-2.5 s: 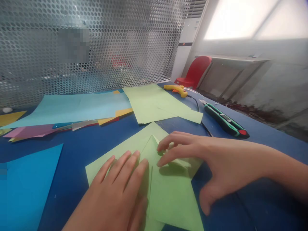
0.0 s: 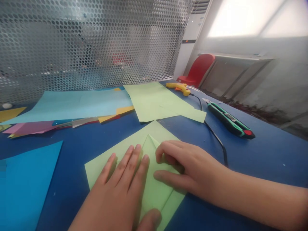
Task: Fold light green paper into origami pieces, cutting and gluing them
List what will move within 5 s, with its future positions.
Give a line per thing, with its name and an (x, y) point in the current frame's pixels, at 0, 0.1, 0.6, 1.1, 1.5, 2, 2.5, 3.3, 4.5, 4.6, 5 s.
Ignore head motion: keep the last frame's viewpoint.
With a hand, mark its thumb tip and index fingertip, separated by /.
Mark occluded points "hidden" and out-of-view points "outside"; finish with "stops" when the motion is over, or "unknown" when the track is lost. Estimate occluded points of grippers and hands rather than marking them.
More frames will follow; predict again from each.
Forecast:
left hand: (157, 204)/(148, 160) (157, 201)/(147, 163) (148, 178)/(147, 160) (149, 189)/(155, 155) (158, 210)/(156, 155) (157, 203)/(155, 151) (169, 205)/(156, 151) (158, 200)/(162, 153) (160, 205)/(163, 154) (159, 203)/(163, 155) (155, 200)/(162, 154)
right hand: (154, 172)/(165, 166) (153, 172)/(162, 165) (152, 173)/(161, 163) (152, 175)/(162, 164) (154, 172)/(162, 163) (152, 174)/(160, 162) (158, 196)/(157, 159) (158, 169)/(168, 166) (158, 166)/(166, 167) (157, 170)/(166, 167) (159, 197)/(164, 168)

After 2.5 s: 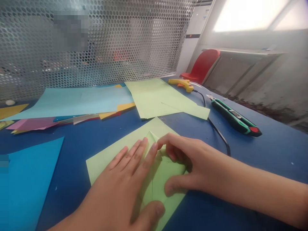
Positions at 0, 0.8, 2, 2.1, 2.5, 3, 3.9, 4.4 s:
left hand: (170, 202)/(157, 147) (158, 197)/(163, 149) (161, 201)/(165, 151) (160, 200)/(164, 152) (156, 197)/(163, 150) (158, 194)/(157, 149) (165, 196)/(176, 156) (169, 194)/(170, 162)
right hand: (159, 193)/(158, 156) (159, 166)/(169, 163) (159, 163)/(168, 163) (158, 166)/(167, 164) (159, 194)/(166, 165) (154, 183)/(167, 163) (163, 190)/(177, 164) (181, 164)/(187, 169)

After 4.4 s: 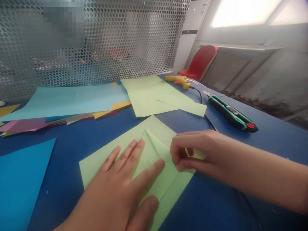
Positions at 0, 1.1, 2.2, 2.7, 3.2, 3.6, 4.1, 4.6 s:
folded light green origami piece: (148, 171) (143, 173) (140, 169) stops
left hand: (163, 194)/(165, 160) (145, 188)/(156, 155) unknown
right hand: (177, 163)/(183, 168) (168, 180)/(177, 181) (165, 179)/(179, 181) (166, 175)/(173, 180) (168, 177)/(171, 183) (162, 190)/(177, 184) outside/(145, 212) (167, 230)/(139, 220)

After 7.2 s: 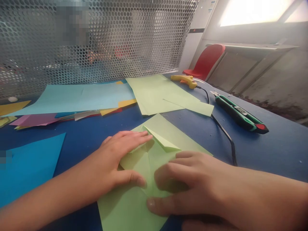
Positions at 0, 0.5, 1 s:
left hand: (150, 179)/(152, 137) (136, 169)/(148, 140) (128, 159)/(152, 155)
right hand: (177, 222)/(145, 208) (180, 225)/(148, 212) (184, 225)/(151, 218)

